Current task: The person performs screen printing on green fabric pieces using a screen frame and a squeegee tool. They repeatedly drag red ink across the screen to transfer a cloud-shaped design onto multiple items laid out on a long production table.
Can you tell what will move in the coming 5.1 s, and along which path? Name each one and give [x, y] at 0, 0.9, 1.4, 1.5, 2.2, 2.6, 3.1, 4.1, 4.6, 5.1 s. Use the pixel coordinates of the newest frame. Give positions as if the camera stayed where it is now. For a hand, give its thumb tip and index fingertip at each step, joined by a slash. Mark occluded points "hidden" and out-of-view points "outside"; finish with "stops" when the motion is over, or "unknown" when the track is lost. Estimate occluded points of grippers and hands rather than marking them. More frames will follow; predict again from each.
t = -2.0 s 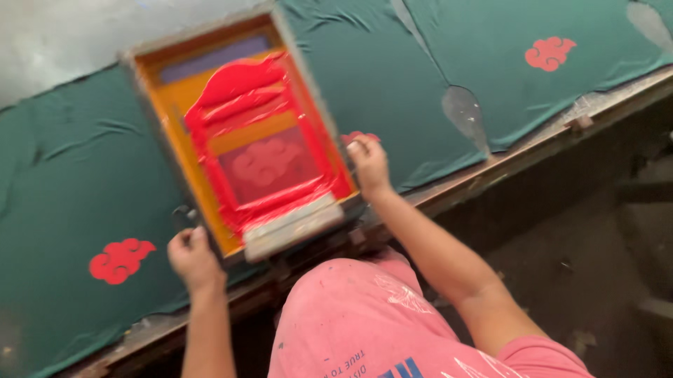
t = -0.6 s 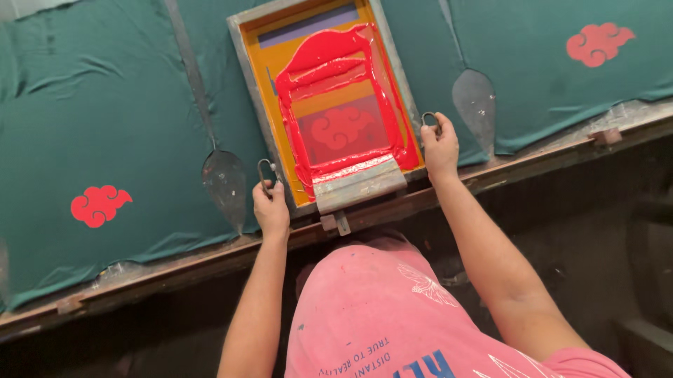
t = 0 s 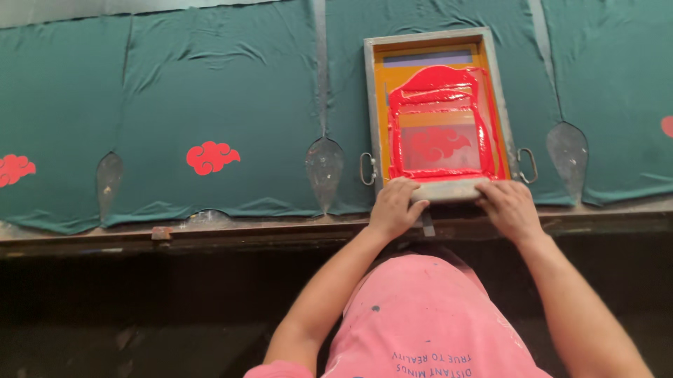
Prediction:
metal screen printing frame with orange mesh: [439, 116] [439, 116] [439, 116] [439, 116] [439, 116] [439, 116] [439, 116] [439, 116] [439, 116] [431, 127]
gray-handled squeegee: [448, 190] [415, 167] [428, 189] [426, 193] [427, 197] [418, 122] [426, 166] [421, 207] [419, 210] [419, 203]
left hand: [423, 203]/[415, 185] [399, 168]/[400, 155] [413, 179]/[419, 164] [415, 183]/[418, 166] [413, 189]/[420, 173] [412, 119]/[410, 106] [414, 163]/[415, 150] [378, 190]/[360, 179] [360, 192]/[338, 187] [353, 178]/[345, 181]
right hand: [479, 201]/[479, 186] [460, 162]/[468, 154] [481, 174]/[478, 164] [480, 171]/[479, 164] [481, 186]/[479, 175] [475, 113]/[471, 104] [478, 160]/[474, 149] [488, 201]/[493, 183] [507, 168]/[516, 153] [497, 160]/[499, 152]

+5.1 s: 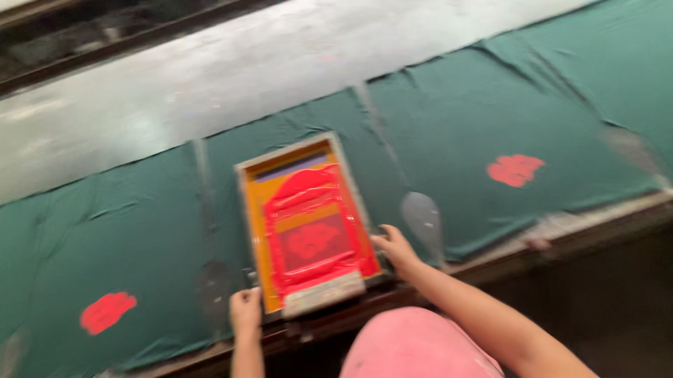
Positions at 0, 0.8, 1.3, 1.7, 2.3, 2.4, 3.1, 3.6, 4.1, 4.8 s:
metal screen printing frame with orange mesh: [308, 224] [294, 187] [306, 188] [313, 192] [295, 199] stops
gray-handled squeegee: [324, 294] [338, 268] [345, 270] [347, 270] [358, 267] [355, 263] [319, 268] [297, 193] [310, 226] [310, 216]
left hand: [256, 286]/[252, 290] [260, 268]/[255, 271] [269, 268]/[265, 275] [271, 268]/[268, 276] [291, 281]/[273, 269] [301, 281]/[285, 266] [300, 290]/[295, 273] [283, 209]/[279, 200] [291, 240]/[285, 230] [293, 229]/[286, 219]
right hand: [374, 236]/[380, 226] [398, 199]/[397, 195] [400, 210]/[401, 201] [398, 210]/[404, 204] [378, 270]/[382, 251] [372, 279]/[371, 257] [346, 272]/[338, 259] [325, 194]/[324, 189] [338, 219]/[339, 216] [339, 211]/[337, 206]

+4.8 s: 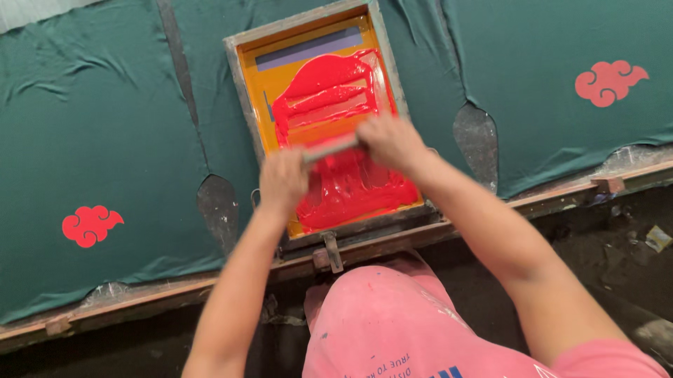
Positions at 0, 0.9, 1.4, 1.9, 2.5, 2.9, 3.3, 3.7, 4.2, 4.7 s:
metal screen printing frame with orange mesh: [324, 122] [324, 122] [324, 122] [322, 128] [320, 113] [336, 111] [339, 117] [345, 121] [335, 121] [335, 121]
gray-handled squeegee: [331, 149] [347, 200] [346, 212] [354, 203] [349, 219] [376, 212] [375, 211] [376, 210] [376, 206] [365, 196]
left hand: [311, 164]/[303, 152] [329, 218]/[320, 205] [326, 231]/[318, 217] [269, 194]/[273, 196] [251, 203]/[249, 201] [284, 205]/[277, 204] [288, 197]/[279, 198] [289, 197]/[280, 199] [298, 219]/[272, 203] [295, 218]/[275, 201]
right hand: [368, 144]/[367, 138] [382, 198]/[375, 192] [368, 221]/[369, 204] [417, 133]/[430, 125] [437, 136]/[434, 128] [459, 137]/[453, 133] [454, 141]/[453, 131] [454, 139]/[452, 133] [419, 188]/[433, 172] [388, 203]/[384, 185]

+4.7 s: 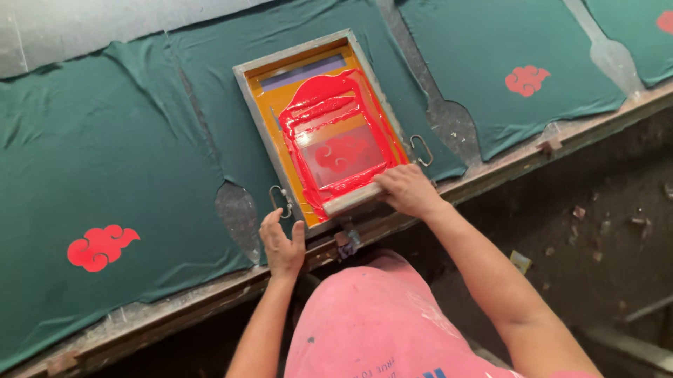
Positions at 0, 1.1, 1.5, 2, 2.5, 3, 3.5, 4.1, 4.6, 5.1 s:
gray-handled squeegee: [363, 195] [367, 95] [341, 88] [317, 101] [349, 167] [332, 115] [334, 133] [354, 181] [360, 175] [352, 220]
left hand: [301, 222]/[280, 209] [312, 229]/[286, 219] [315, 235]/[290, 223] [313, 140]/[289, 116] [330, 182]/[326, 172] [320, 133]/[312, 126] [320, 151]/[312, 142] [342, 195]/[332, 186] [346, 193]/[338, 182] [299, 234]/[282, 224]
right hand: [386, 197]/[381, 181] [366, 115]/[379, 105] [360, 106]/[363, 95] [344, 95]/[336, 87] [378, 155]/[368, 147] [363, 113]/[357, 105] [365, 127]/[362, 123] [378, 176]/[376, 167] [383, 174]/[382, 163] [386, 218]/[381, 197]

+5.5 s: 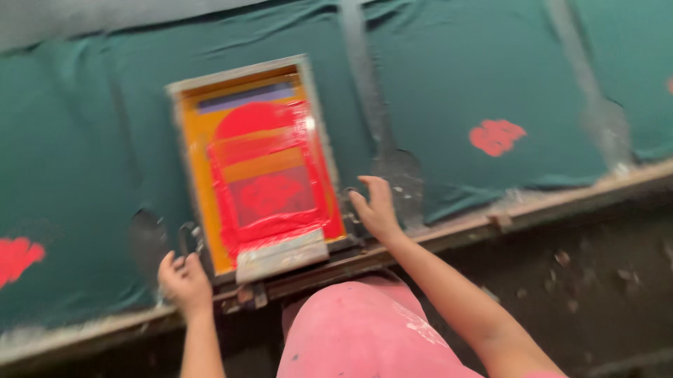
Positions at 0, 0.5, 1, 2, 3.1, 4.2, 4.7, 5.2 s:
metal screen printing frame with orange mesh: [260, 170] [271, 161] [278, 147] [286, 153] [272, 147] stops
gray-handled squeegee: [282, 257] [290, 243] [315, 244] [329, 235] [338, 220] [284, 151] [304, 220] [285, 152]
left hand: [194, 254]/[172, 252] [211, 230]/[207, 236] [224, 235]/[219, 236] [241, 230]/[234, 235] [252, 232]/[231, 222] [254, 166]/[248, 155] [269, 227]/[268, 215] [258, 166]/[249, 156]
right hand: [353, 194]/[360, 179] [352, 178]/[356, 170] [386, 179]/[384, 172] [388, 177]/[389, 169] [356, 235]/[357, 215] [310, 146]/[313, 140] [329, 208]/[323, 197] [312, 147]/[312, 140]

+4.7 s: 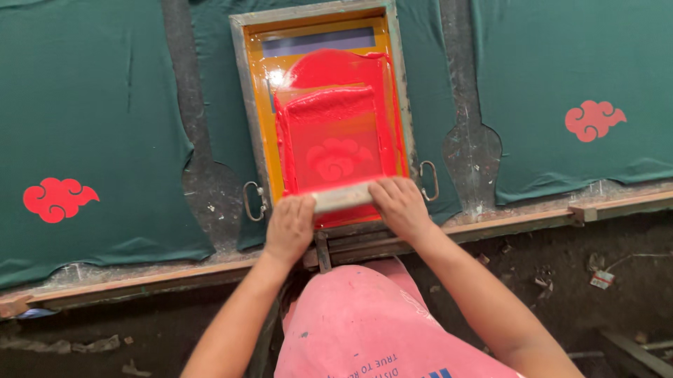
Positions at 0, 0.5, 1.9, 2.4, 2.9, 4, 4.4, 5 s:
metal screen printing frame with orange mesh: [326, 119] [326, 119] [326, 119] [326, 119] [326, 119] [366, 105] [378, 104] [372, 99]
gray-handled squeegee: [343, 197] [331, 119] [366, 156] [340, 200] [309, 220] [377, 204] [388, 205] [385, 204]
left hand: [310, 206]/[310, 194] [305, 138]/[297, 127] [326, 179]/[328, 172] [299, 218]/[285, 201] [226, 205]/[211, 202] [287, 184]/[280, 184] [304, 185]/[294, 188] [300, 186]/[291, 190]
right hand: [377, 195]/[373, 183] [367, 123]/[368, 115] [392, 169]/[391, 159] [377, 215]/[381, 195] [412, 169]/[422, 151] [464, 145]/[461, 140] [470, 153]/[462, 145] [462, 151]/[460, 142]

